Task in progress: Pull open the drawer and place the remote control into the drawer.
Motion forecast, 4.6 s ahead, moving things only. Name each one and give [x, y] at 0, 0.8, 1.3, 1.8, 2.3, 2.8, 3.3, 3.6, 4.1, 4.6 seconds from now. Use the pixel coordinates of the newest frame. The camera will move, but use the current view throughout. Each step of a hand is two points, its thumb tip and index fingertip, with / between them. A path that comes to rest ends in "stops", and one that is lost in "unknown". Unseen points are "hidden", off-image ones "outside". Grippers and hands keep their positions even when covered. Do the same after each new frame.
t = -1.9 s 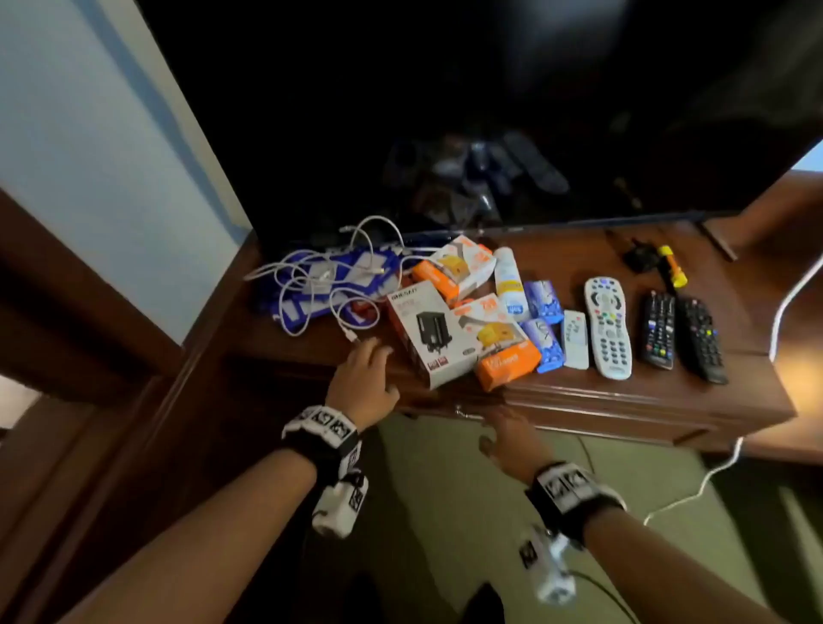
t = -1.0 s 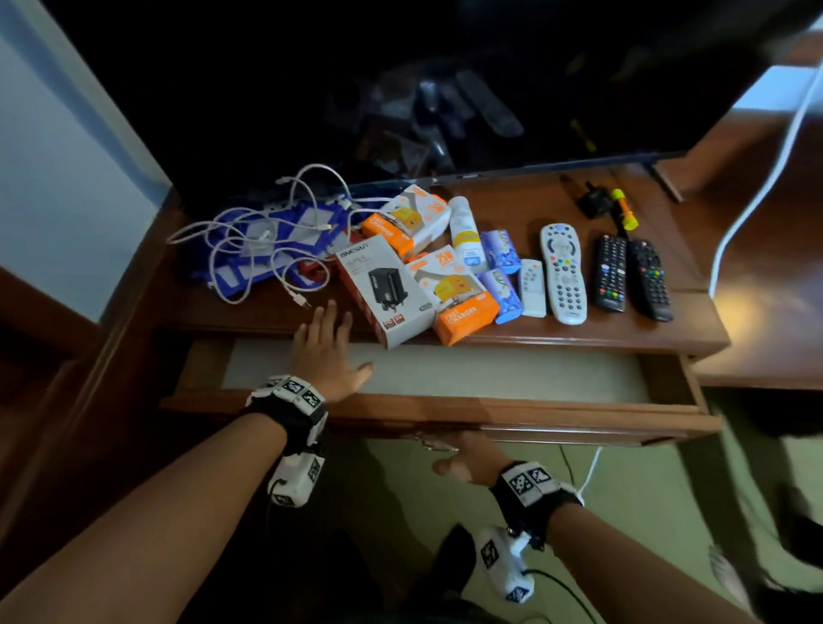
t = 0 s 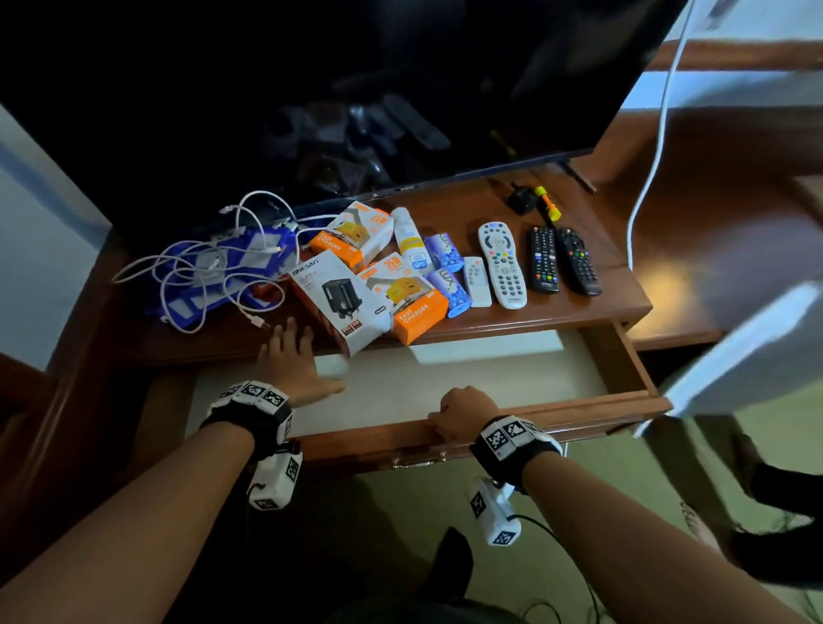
wooden drawer: [399, 399] [400, 452] stops
rectangular black remote: [544, 259] [544, 259] [544, 259] [555, 248] [563, 259] [586, 313] [580, 374] [553, 398] [545, 404] [548, 408]
rounded black remote: [579, 261] [579, 261] [579, 261] [588, 252] [608, 259] [635, 303] [627, 372] [607, 387] [599, 393] [619, 395]
left hand: [344, 382]/[305, 325] [327, 371]/[301, 330] [504, 271]/[501, 258] [573, 283]/[566, 256] [582, 297]/[570, 278] [595, 340]/[566, 310] [598, 412]/[557, 368] [572, 437]/[533, 394] [557, 454]/[524, 409] [542, 416]/[523, 397]
right hand: [433, 416]/[453, 430] [456, 468]/[469, 491] [587, 296]/[581, 299] [585, 294]/[574, 268] [594, 300]/[600, 293] [616, 340]/[635, 330] [599, 414]/[614, 386] [581, 422]/[591, 397] [580, 439]/[586, 399] [578, 405]/[554, 364]

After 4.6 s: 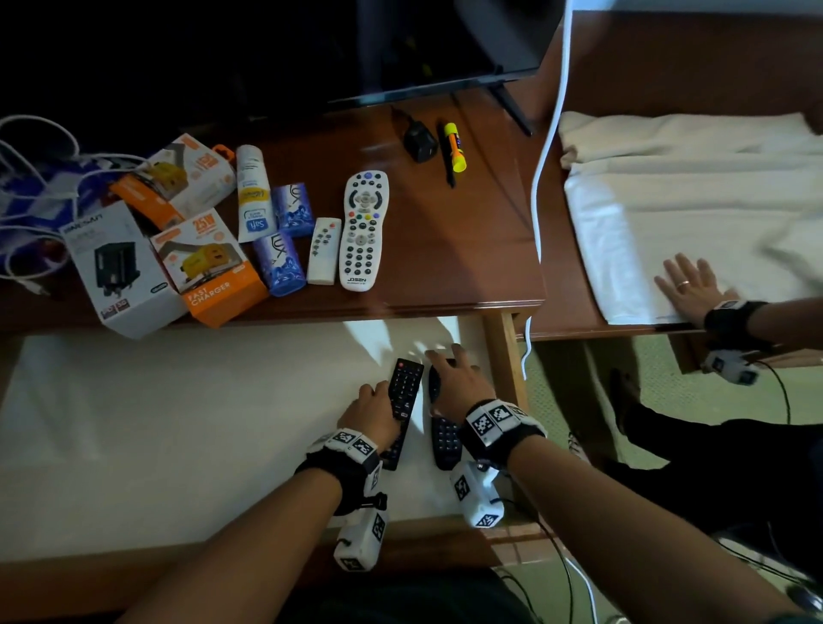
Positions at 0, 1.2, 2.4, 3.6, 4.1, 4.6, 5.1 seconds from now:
rectangular black remote: [400, 409] [453, 455] [454, 448] stops
rounded black remote: [445, 418] [490, 459] [484, 421] stops
large white remote: [364, 230] [364, 230] [366, 229] [420, 419] [406, 440] [418, 447] [423, 446]
small white remote: [324, 251] [324, 251] [322, 244] [369, 399] [362, 429] [370, 459] [390, 482]
left hand: [398, 415]/[388, 389] [459, 459]/[444, 424] [329, 266]/[325, 234] [380, 425]/[374, 367] [370, 453]/[361, 408] [375, 457]/[374, 421] [398, 476]/[394, 442]
right hand: [440, 408]/[427, 355] [469, 421]/[459, 396] [349, 278]/[350, 244] [390, 416]/[423, 397] [379, 445]/[408, 358] [395, 442]/[408, 376] [413, 436]/[418, 374]

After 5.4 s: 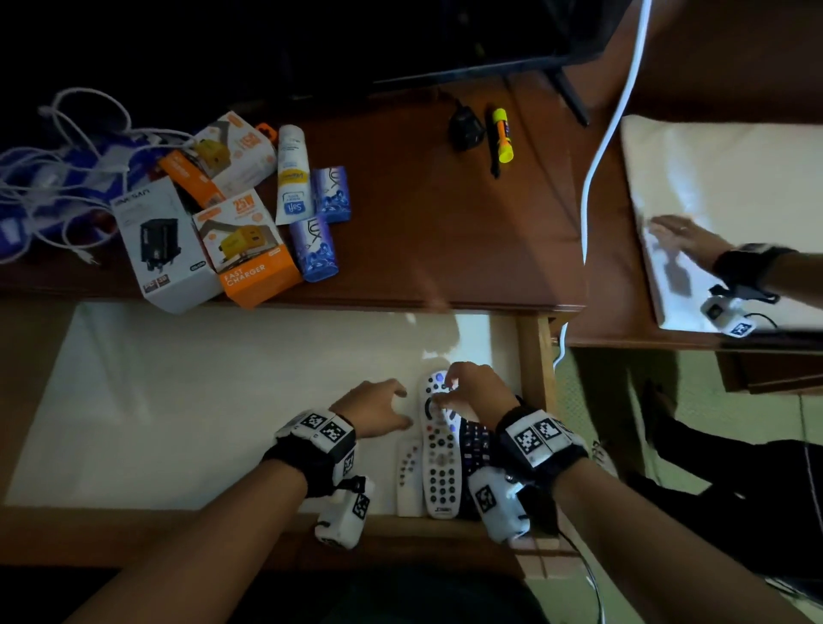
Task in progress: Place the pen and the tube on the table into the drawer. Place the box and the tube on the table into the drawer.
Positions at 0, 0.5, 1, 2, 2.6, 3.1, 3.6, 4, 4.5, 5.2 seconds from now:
black plug adapter: [465, 129] [465, 129] [469, 126] [437, 247] [417, 370] [448, 341] [450, 334] [463, 335] [489, 338] [492, 335]
yellow glue stick: [503, 135] [503, 135] [501, 131] [513, 257] [479, 367] [497, 333] [492, 331] [506, 336] [512, 344] [512, 344]
black pen: [492, 144] [492, 144] [490, 137] [495, 248] [460, 356] [484, 333] [484, 334] [493, 341] [504, 349] [504, 349]
left hand: [416, 423]/[407, 395] [441, 213]/[440, 203] [466, 167]/[481, 119] [448, 265]/[450, 240] [435, 384]/[424, 354] [453, 350]/[452, 327] [446, 355]/[446, 316] [452, 356]/[461, 318] [474, 357]/[487, 315] [444, 362]/[450, 347]
right hand: [433, 397]/[448, 386] [492, 193]/[496, 192] [488, 167]/[482, 143] [513, 282]/[507, 271] [473, 393]/[487, 389] [495, 368]/[485, 354] [471, 370]/[470, 361] [484, 371]/[491, 361] [543, 360]/[556, 358] [522, 364]/[533, 342]

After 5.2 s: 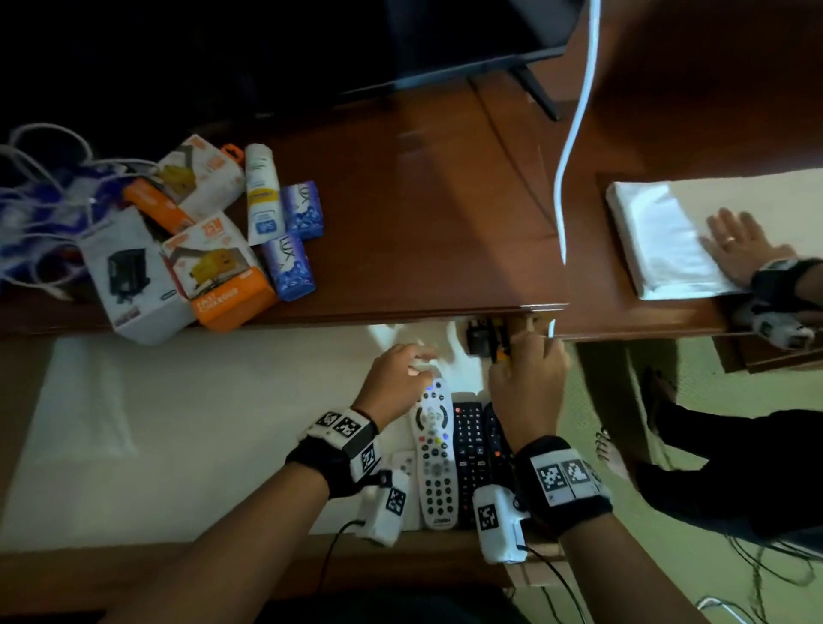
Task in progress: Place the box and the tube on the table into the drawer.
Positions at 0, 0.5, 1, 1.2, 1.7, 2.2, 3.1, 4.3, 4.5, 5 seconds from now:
blue Lux soap bar: [288, 266] [288, 266] [292, 271] [302, 284] [335, 400] [351, 483] [359, 498] [267, 508] stops
blue Lux soap bar: [302, 210] [302, 210] [301, 206] [337, 228] [391, 336] [379, 415] [362, 434] [268, 443] stops
orange and white charger box: [219, 270] [219, 270] [219, 270] [219, 270] [219, 270] [219, 270] [219, 270] [219, 270] [228, 267] [244, 263]
left hand: [430, 371]/[436, 355] [276, 301]/[281, 281] [292, 293]/[288, 249] [307, 308]/[299, 264] [338, 429]/[336, 379] [336, 514]/[350, 455] [360, 508]/[351, 476] [188, 297]/[195, 284] [201, 282]/[189, 226] [218, 311]/[203, 248]
right hand: [508, 367]/[517, 344] [330, 269]/[330, 251] [287, 232]/[287, 219] [324, 256]/[334, 250] [381, 359]/[397, 316] [367, 416]/[375, 388] [355, 442]/[367, 408] [255, 288]/[260, 302] [251, 233]/[260, 246] [252, 220]/[248, 211]

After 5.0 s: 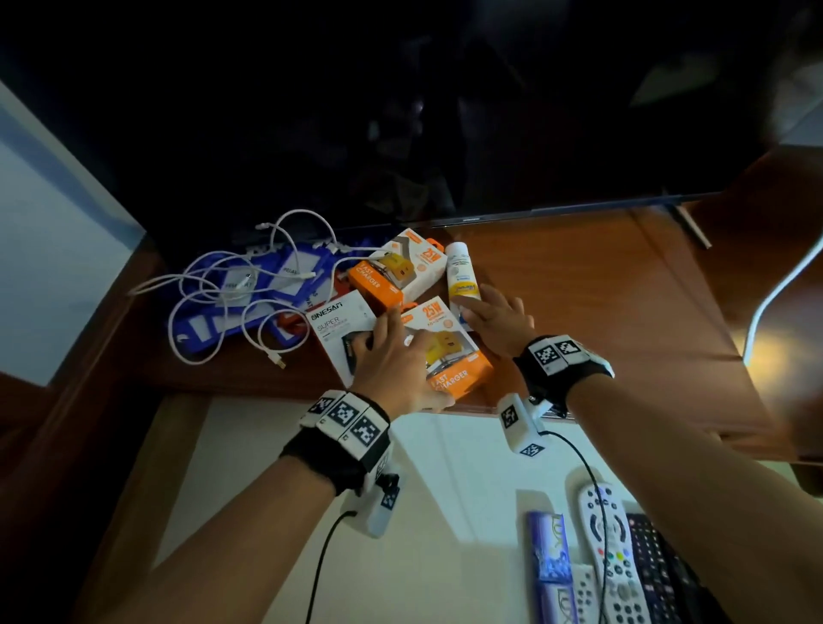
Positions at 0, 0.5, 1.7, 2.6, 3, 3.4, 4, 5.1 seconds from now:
white and yellow tube: [463, 283] [529, 327] [486, 513] [492, 552] [509, 572] [518, 598] [504, 596] [504, 596]
orange and white charger box: [444, 349] [490, 429] [440, 513] [435, 526] [460, 554] [469, 596] [460, 600] [460, 600]
orange and white charger box: [399, 268] [399, 268] [399, 268] [399, 268] [399, 268] [399, 268] [399, 268] [436, 296]
left hand: [451, 399]/[428, 334] [477, 500]/[478, 409] [424, 587]/[431, 488] [422, 588]/[425, 492] [448, 585]/[456, 490] [472, 611]/[476, 518] [433, 565]/[435, 493] [403, 387]/[382, 363]
right hand: [464, 312]/[451, 301] [524, 374]/[538, 354] [475, 527]/[504, 511] [490, 532]/[490, 477] [499, 555]/[489, 497] [510, 553]/[501, 517] [483, 502]/[472, 483] [446, 346]/[434, 319]

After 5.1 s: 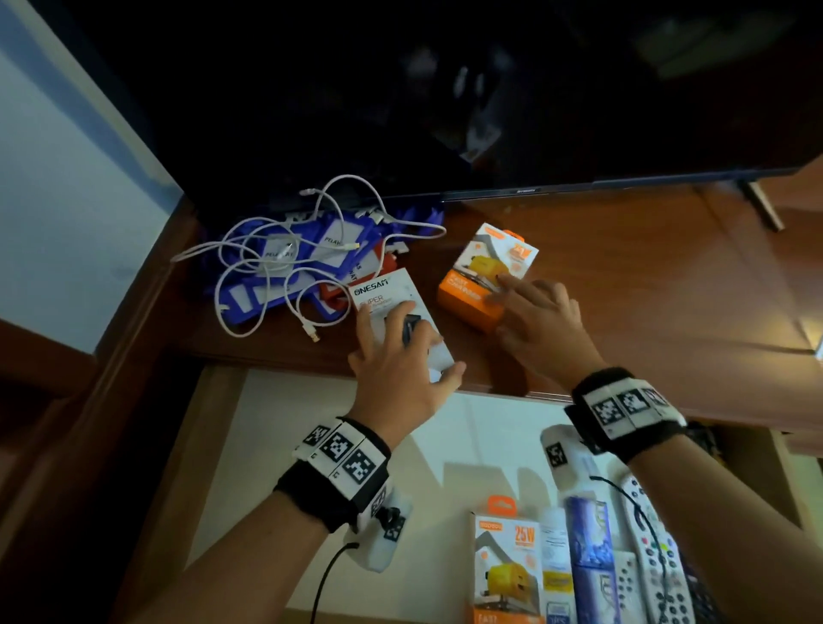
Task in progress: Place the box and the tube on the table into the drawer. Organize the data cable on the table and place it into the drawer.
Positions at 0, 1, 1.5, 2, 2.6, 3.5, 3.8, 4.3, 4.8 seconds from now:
orange and white charger box: [487, 274] [480, 495] [416, 548] [413, 588] [428, 589] stops
white Onesam charger box: [403, 324] [404, 467] [351, 511] [347, 554] [362, 580] stops
white data cable: [285, 257] [285, 257] [285, 257] [285, 257] [285, 257] [285, 257] [293, 256] [273, 249] [192, 179]
left hand: [459, 370]/[436, 344] [427, 520]/[395, 428] [381, 553]/[360, 455] [366, 590]/[369, 491] [381, 599]/[375, 496] [288, 357]/[286, 330] [235, 244]/[224, 217] [168, 190]/[169, 198] outside
right hand: [501, 328]/[489, 299] [467, 491]/[512, 413] [396, 530]/[441, 481] [397, 550]/[435, 512] [476, 548]/[466, 506] [423, 365]/[430, 329] [416, 355]/[438, 315] [423, 366]/[443, 319] [374, 266]/[416, 203]

